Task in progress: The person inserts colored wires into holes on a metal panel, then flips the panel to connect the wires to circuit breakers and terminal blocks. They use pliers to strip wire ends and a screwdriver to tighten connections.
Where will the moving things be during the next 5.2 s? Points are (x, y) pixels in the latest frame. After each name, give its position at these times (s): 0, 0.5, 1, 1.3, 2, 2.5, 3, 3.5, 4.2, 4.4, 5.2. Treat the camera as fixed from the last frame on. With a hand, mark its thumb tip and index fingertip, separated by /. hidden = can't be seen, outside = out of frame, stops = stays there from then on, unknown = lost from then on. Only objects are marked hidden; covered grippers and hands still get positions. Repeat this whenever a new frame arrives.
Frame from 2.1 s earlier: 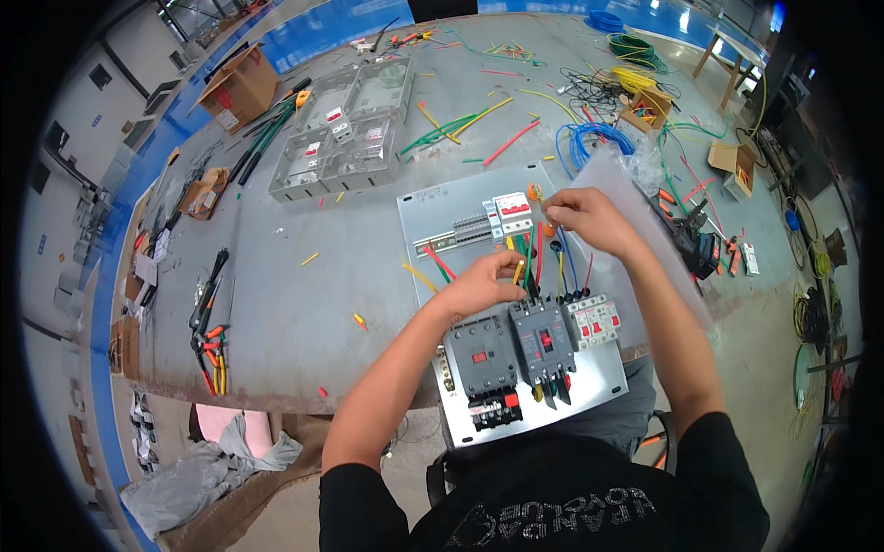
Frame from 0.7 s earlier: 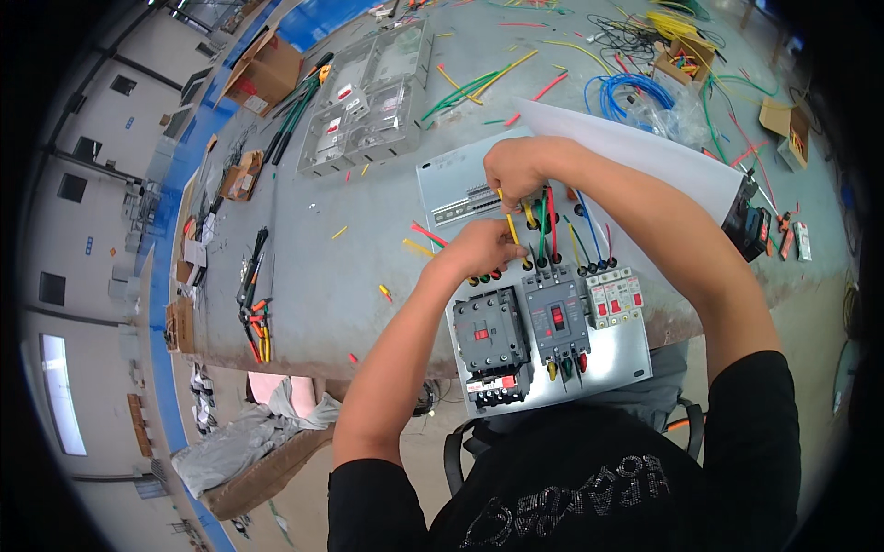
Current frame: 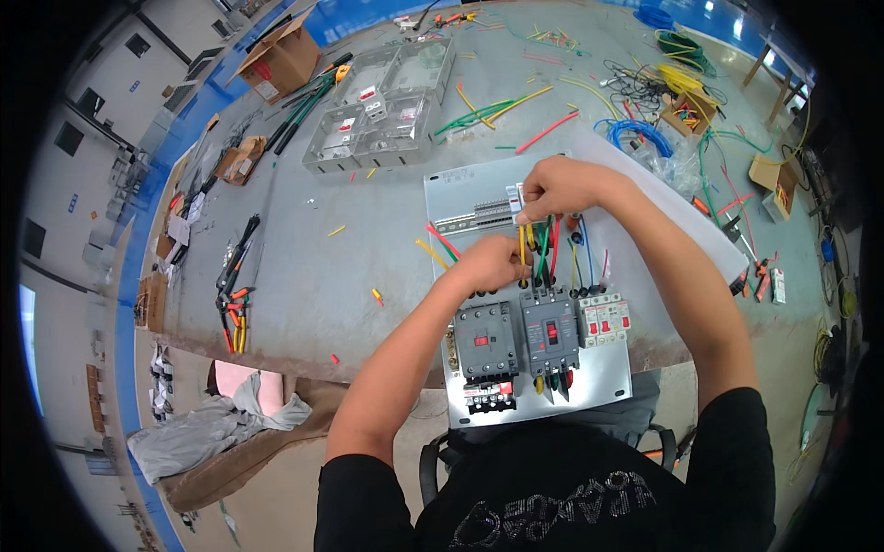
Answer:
white paper sheet: (663, 207) (663, 207) (663, 207) (663, 207) (663, 207) (663, 207) (666, 231) (592, 287) (630, 167) (648, 165) (623, 149)
left hand: (526, 273)/(525, 265) (539, 280)/(548, 257) (543, 274)/(540, 267) (542, 257)/(528, 267) (553, 270)/(547, 263) (552, 261)/(542, 262) (567, 327)/(551, 297) (547, 334)/(529, 307) (572, 262)/(570, 262) (572, 263)/(572, 261) (582, 248)/(574, 262)
right hand: (524, 218)/(546, 211) (530, 217)/(551, 224) (542, 250)/(540, 242) (532, 222)/(535, 218) (542, 227)/(550, 228) (562, 219)/(560, 212) (623, 290)/(624, 265) (583, 349)/(580, 302) (638, 143)/(630, 144) (627, 180)/(614, 174) (653, 172)/(642, 155)

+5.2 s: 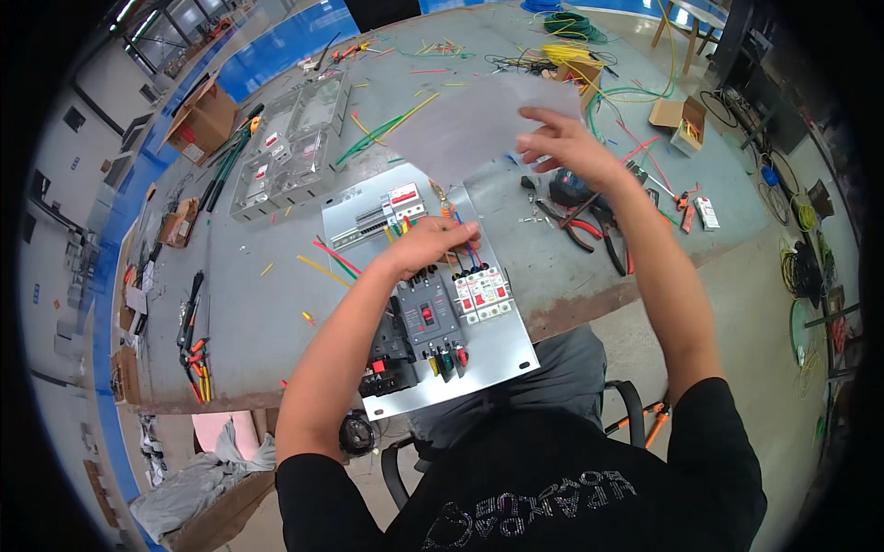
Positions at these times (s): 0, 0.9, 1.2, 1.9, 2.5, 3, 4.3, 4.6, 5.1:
white paper sheet: (477, 127) (498, 169) (369, 165) stops
dark-handled cable cutter pliers: hidden hidden hidden hidden hidden (605, 240) (650, 187) (588, 195) (529, 223)
cordless drill: (587, 190) (587, 190) (587, 190) (587, 190) (614, 188) (620, 144) (610, 148) stops
left hand: (474, 230)/(476, 246) (468, 248)/(466, 246) (461, 197)/(449, 177) (414, 224)/(408, 223) (446, 259)/(440, 256) (455, 246)/(455, 247) (476, 241)/(479, 241) stops
right hand: (518, 140)/(514, 129) (490, 167)/(475, 158) (492, 169)/(487, 143) (576, 225)/(582, 218) (602, 228)/(605, 213) (621, 184)/(624, 179) (674, 181)/(653, 204) (574, 234)/(568, 221) (546, 258)/(511, 239)

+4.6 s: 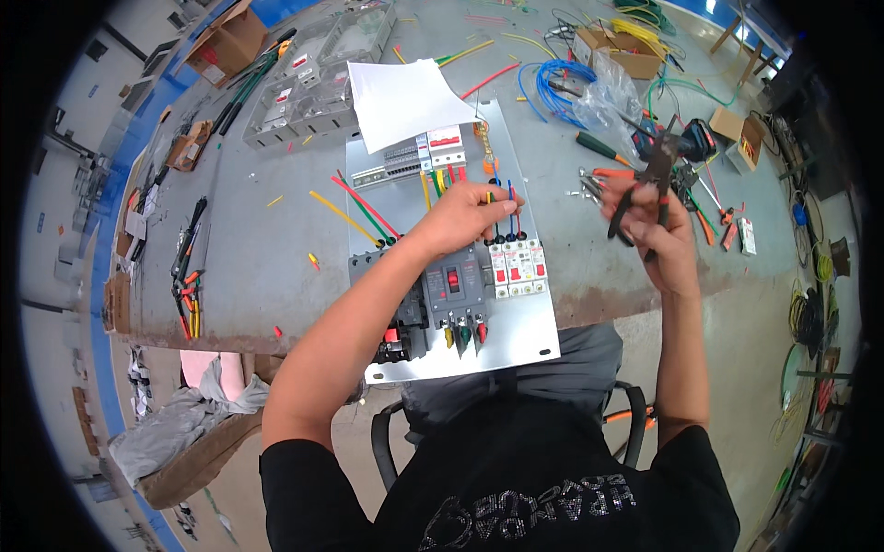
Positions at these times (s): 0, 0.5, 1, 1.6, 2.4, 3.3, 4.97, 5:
dark-handled cable cutter pliers: (652, 186) (581, 198) (561, 185) (556, 176) (552, 176) (552, 179) (608, 228) (607, 226)
left hand: (516, 204)/(521, 207) (519, 199)/(523, 199) (523, 201)/(522, 205) (522, 200)/(523, 204) (521, 199)/(519, 207) (522, 199)/(521, 206) (490, 197)/(491, 202) (489, 197)/(491, 201)
right hand: (631, 224)/(628, 208) (593, 241)/(561, 212) (600, 205)/(567, 179) (605, 196)/(568, 167) (598, 193)/(570, 173) (589, 194)/(566, 170) (595, 231)/(591, 228) (595, 231)/(591, 229)

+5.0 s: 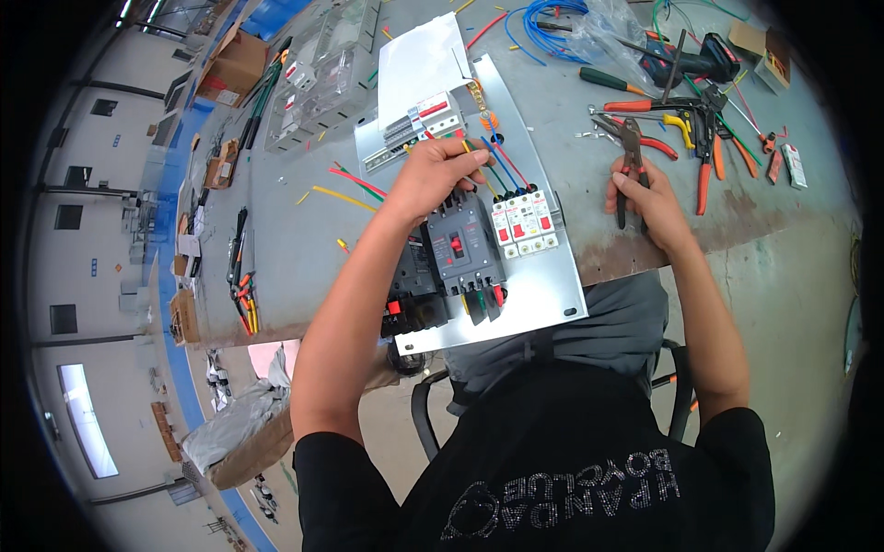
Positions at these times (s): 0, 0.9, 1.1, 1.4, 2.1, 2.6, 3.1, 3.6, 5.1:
dark-handled cable cutter pliers: (631, 166) (576, 131) (551, 121) (540, 117) (522, 128) (531, 119) (531, 108) (545, 113) (565, 62)
left hand: (487, 155)/(494, 159) (502, 149)/(510, 150) (507, 147)/(512, 154) (509, 148)/(514, 150) (499, 145)/(501, 138) (507, 158)/(510, 143) (524, 162)/(527, 160) (525, 158)/(531, 152) (516, 162)/(516, 154)
right hand: (616, 173)/(613, 171) (572, 151)/(579, 144) (564, 140)/(564, 129) (568, 118)/(538, 95) (507, 157)/(515, 147) (507, 147)/(517, 143) (515, 133)/(523, 134) (569, 105)/(531, 90) (553, 81)/(573, 89)

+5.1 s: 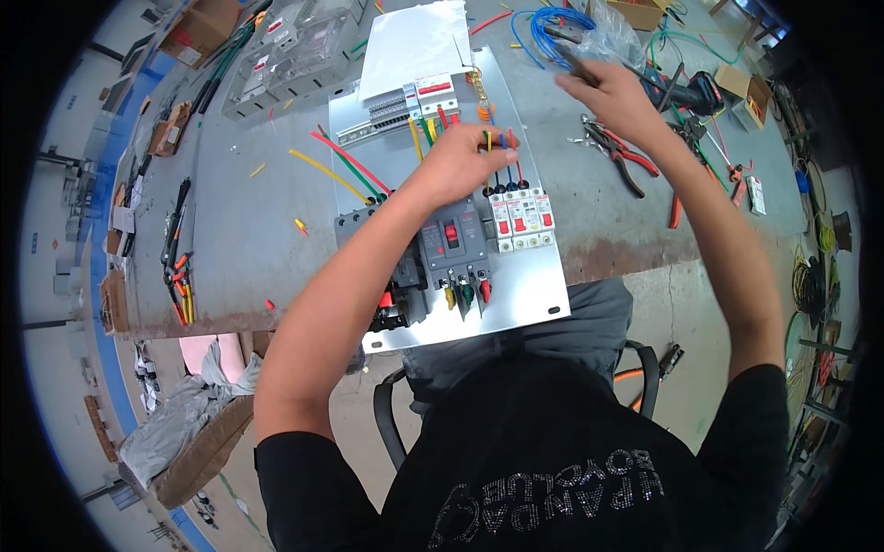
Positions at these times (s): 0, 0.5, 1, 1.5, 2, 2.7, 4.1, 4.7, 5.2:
dark-handled cable cutter pliers: (580, 70) (615, 143) (575, 123) (529, 110) (527, 113) (577, 75) (521, 115) (520, 116) (594, 138)
left hand: (514, 157)/(510, 149) (500, 155)/(494, 162) (506, 146)/(498, 159) (512, 149)/(499, 166) (513, 149)/(496, 167) (507, 149)/(504, 156) (503, 148)/(503, 159) (503, 148)/(503, 158) (409, 108)/(405, 90)
right hand: (565, 85)/(580, 97) (589, 142)/(589, 152) (581, 127)/(574, 116) (562, 97)/(545, 82) (555, 104)/(546, 88) (565, 94)/(584, 98) (547, 106)/(527, 88) (535, 103)/(530, 94) (568, 145)/(571, 148)

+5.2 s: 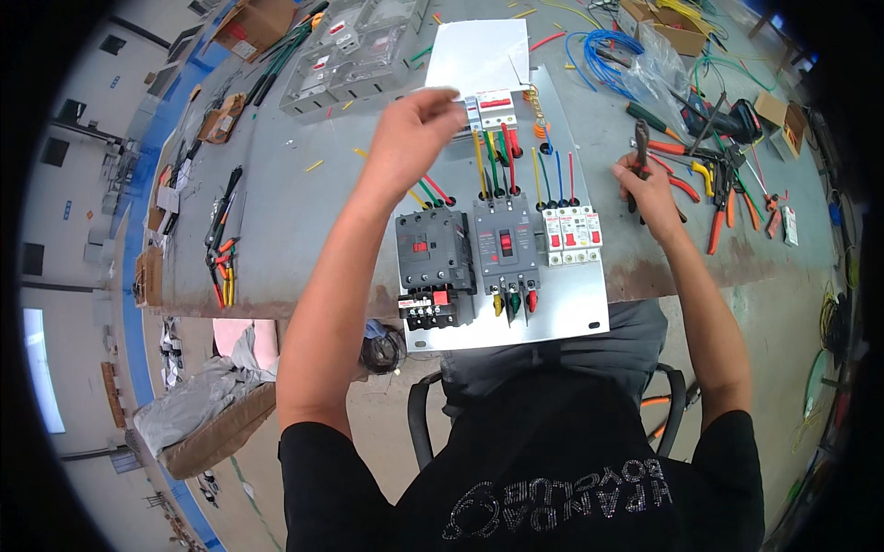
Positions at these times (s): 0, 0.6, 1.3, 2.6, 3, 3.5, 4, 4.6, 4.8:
dark-handled cable cutter pliers: (639, 161) (620, 137) (574, 115) (494, 115) (532, 106) (595, 173) stops
thick yellow wire: (481, 163) (470, 165) (466, 163) (457, 162) (474, 159) (479, 161) (468, 163) (468, 160) (471, 154)
left hand: (472, 121)/(467, 103) (494, 140)/(501, 146) (489, 144)/(494, 144) (480, 141)/(488, 144) (491, 173)/(492, 168) (488, 192)/(487, 180) (490, 196)/(474, 189) (490, 191)/(467, 191) (490, 188)/(466, 189)
right hand: (615, 166)/(618, 170) (613, 148)/(611, 145) (583, 130)/(569, 102) (545, 124)/(477, 94) (554, 125)/(519, 91) (575, 140)/(588, 137) (484, 150)/(484, 136) (480, 140)/(471, 126) (480, 138)/(474, 124)

